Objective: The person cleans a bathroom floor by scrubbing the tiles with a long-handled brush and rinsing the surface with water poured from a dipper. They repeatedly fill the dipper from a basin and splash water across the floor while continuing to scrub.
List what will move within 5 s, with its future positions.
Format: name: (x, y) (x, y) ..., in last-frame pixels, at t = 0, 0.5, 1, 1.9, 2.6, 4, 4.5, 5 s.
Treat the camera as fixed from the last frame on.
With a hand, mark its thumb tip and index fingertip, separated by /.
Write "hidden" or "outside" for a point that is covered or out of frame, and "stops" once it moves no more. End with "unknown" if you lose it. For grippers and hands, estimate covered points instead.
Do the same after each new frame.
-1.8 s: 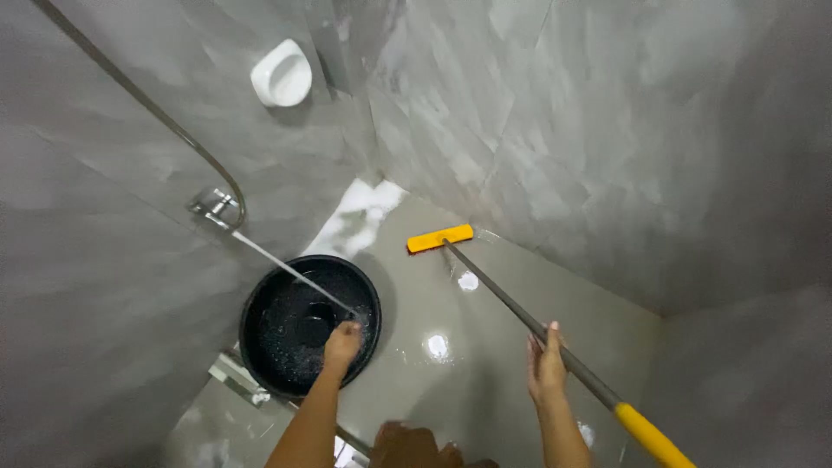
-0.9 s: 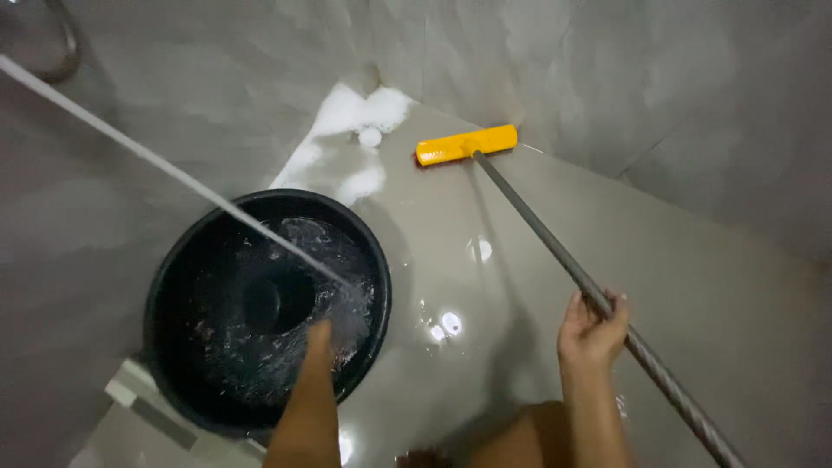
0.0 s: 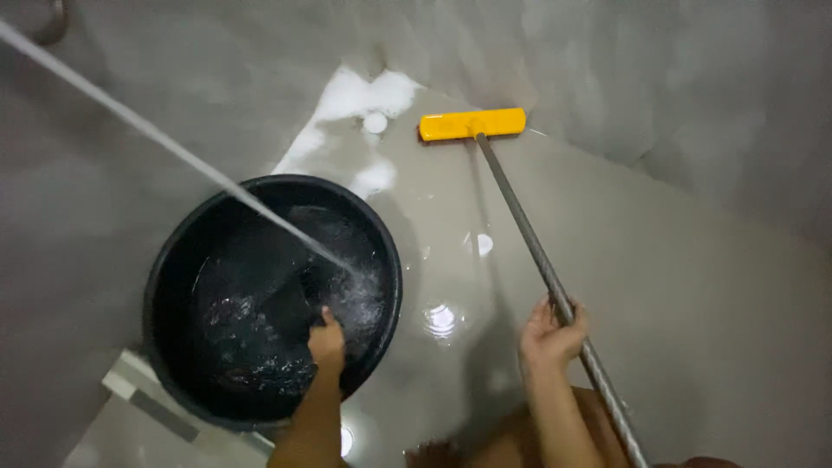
long-handled yellow scrub brush: (543, 266) (531, 258) (532, 261) (529, 262) (525, 267) (573, 276) outside outside
black plastic water dipper: (309, 296) (228, 318) (59, 430) (217, 328) (154, 291) (329, 288) outside hidden
left hand: (322, 308)/(327, 329) (255, 341)/(277, 344) (129, 365)/(131, 380) (242, 358)/(233, 363) (199, 277)/(208, 276) (310, 341)/(321, 355) (623, 302)/(602, 268) unknown
right hand: (580, 304)/(568, 299) (568, 305)/(550, 299) (565, 303)/(552, 298) (564, 311)/(554, 302) (559, 308)/(547, 299) (624, 331)/(614, 319) outside outside

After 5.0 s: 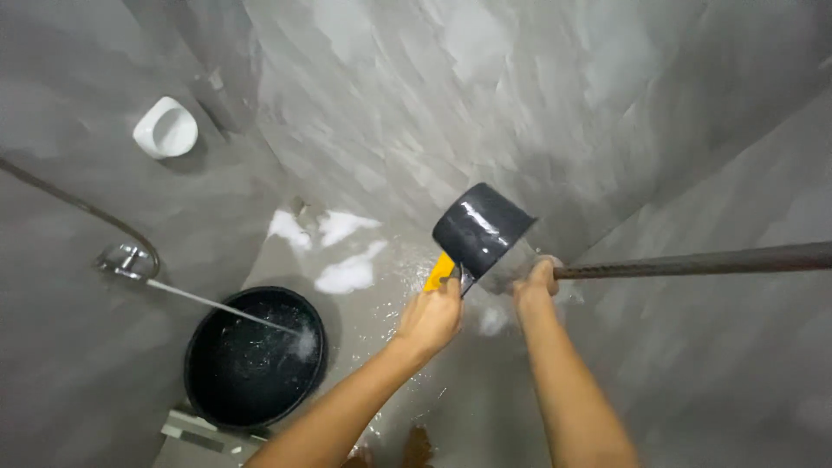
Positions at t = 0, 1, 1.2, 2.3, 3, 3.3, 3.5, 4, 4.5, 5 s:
long-handled yellow scrub brush: (562, 273) (471, 252) (456, 253) (403, 282) (400, 279) (397, 277) (393, 277) (394, 279) stops
black plastic water dipper: (482, 230) (265, 336) (269, 357) (283, 374) (229, 311) (235, 342) (250, 381) (201, 317) (268, 387) (259, 298)
left hand: (451, 305)/(449, 291) (296, 364)/(279, 367) (293, 381)/(280, 386) (303, 378)/(298, 389) (249, 303)/(253, 306) (244, 347)/(247, 346) (267, 353)/(268, 353) (259, 326)/(242, 324) (299, 389)/(287, 394) (281, 298)/(284, 304)
right hand: (546, 254)/(535, 255) (478, 222)/(477, 231) (455, 222)/(461, 229) (392, 276)/(393, 287) (389, 276)/(389, 282) (386, 273)/(388, 282) (382, 275)/(384, 280) (384, 275)/(387, 281) stops

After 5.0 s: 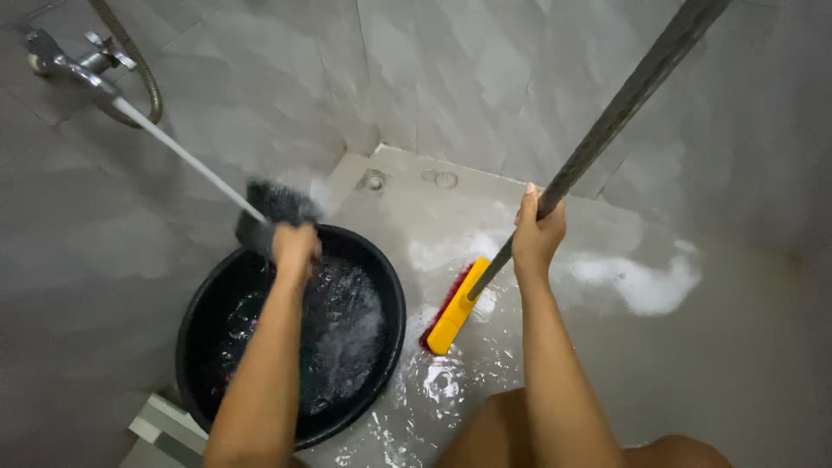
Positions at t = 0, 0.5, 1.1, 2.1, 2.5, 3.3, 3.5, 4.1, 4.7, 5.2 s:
long-handled yellow scrub brush: (550, 199) (551, 204) (567, 216) outside outside outside outside outside hidden outside
black plastic water dipper: (273, 217) (251, 260) (295, 349) (356, 158) (352, 81) (304, 102) (244, 145) (239, 184) stops
left hand: (309, 226)/(311, 237) (261, 272)/(272, 291) (315, 362)/(312, 377) (354, 232)/(318, 247) (377, 170)/(331, 193) (311, 234)/(274, 229) (279, 262)/(239, 252) outside unknown
right hand: (530, 189)/(529, 201) (532, 193)/(528, 210) (549, 199)/(544, 214) outside outside outside outside outside outside (717, 412)/(712, 367)

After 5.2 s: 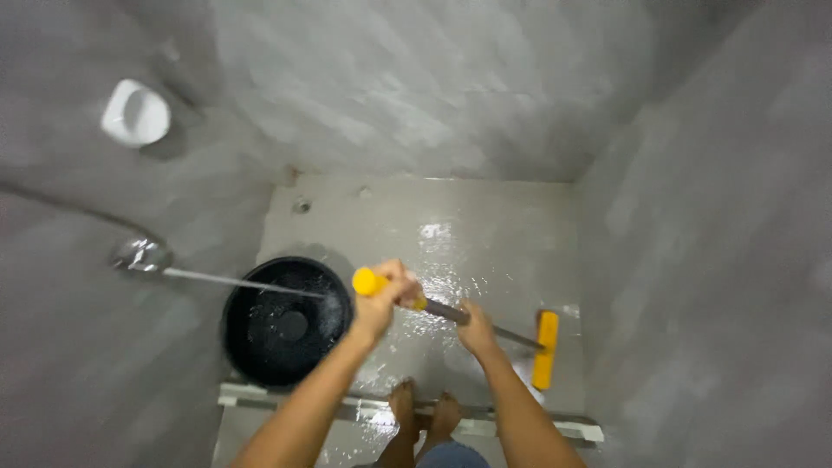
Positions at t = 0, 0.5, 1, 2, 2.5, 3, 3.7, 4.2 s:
long-handled yellow scrub brush: (455, 315) (377, 279) (490, 287) (452, 197) (409, 207) (331, 256) (334, 360) (333, 411)
left hand: (410, 279)/(399, 293) (332, 256)/(316, 273) (439, 266)/(432, 274) (360, 147)/(362, 147) (337, 162)/(336, 185) (161, 270)/(191, 285) (268, 419)/(267, 443) outside
right hand: (462, 318)/(461, 302) (379, 283)/(369, 275) (493, 292)/(494, 284) (459, 221)/(459, 217) (415, 231)/(415, 233) (334, 282)/(340, 280) (361, 352)/(349, 351) (340, 408)/(337, 391)

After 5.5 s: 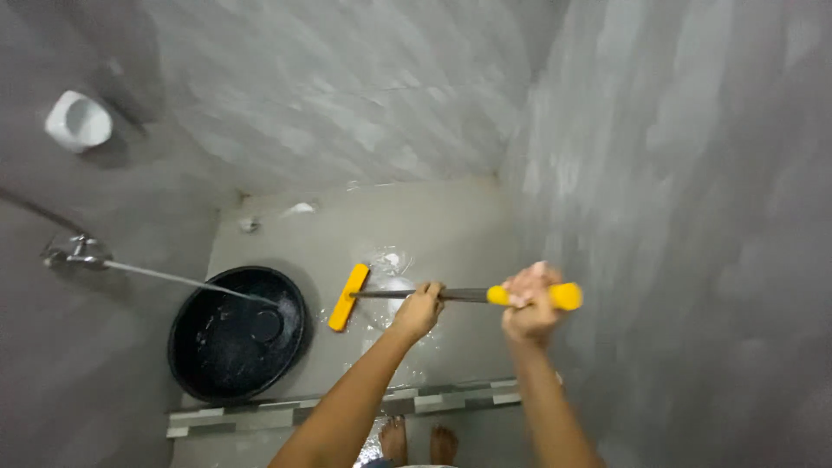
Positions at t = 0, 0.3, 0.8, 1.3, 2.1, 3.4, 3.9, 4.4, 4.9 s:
long-handled yellow scrub brush: (445, 294) (553, 309) (549, 316) (441, 294) (427, 318) (527, 275) (408, 274) (574, 296) (491, 272)
left hand: (445, 308)/(445, 284) (548, 324)/(541, 314) (541, 336)/(539, 316) (433, 300)/(431, 289) (422, 319)/(420, 318) (525, 291)/(526, 284) (402, 284)/(402, 276) (573, 315)/(570, 309) (485, 283)/(485, 279)
right hand: (540, 271)/(538, 294) (768, 248)/(747, 293) (699, 280)/(703, 295) (533, 301)/(533, 317) (498, 329)/(503, 334) (595, 205)/(599, 226) (482, 284)/(482, 299) (733, 257)/(721, 282) (597, 282)/(587, 286)

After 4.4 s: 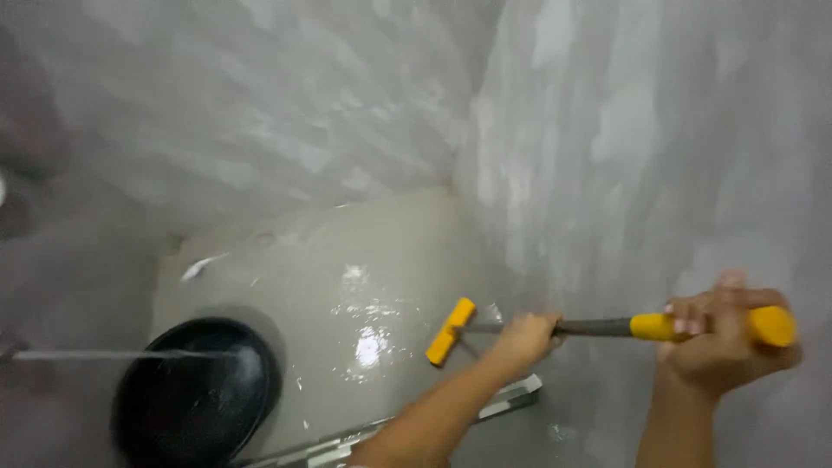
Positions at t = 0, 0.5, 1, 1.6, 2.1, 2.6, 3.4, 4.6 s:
long-handled yellow scrub brush: (559, 326) (468, 303) (433, 313) (361, 364) (347, 403) (327, 374) (342, 318) (462, 275)
left hand: (559, 337)/(554, 330) (463, 308)/(461, 302) (438, 314)/(430, 309) (366, 338)/(367, 345) (372, 385)/(369, 373) (343, 354)/(342, 350) (354, 308)/(349, 315) (475, 217)/(464, 222)
right hand: (719, 282)/(713, 313) (581, 312)/(571, 319) (569, 268)/(574, 267) (411, 400)/(411, 401) (354, 410)/(384, 440) (342, 448)/(354, 453) (348, 345)/(357, 315) (449, 298)/(454, 268)

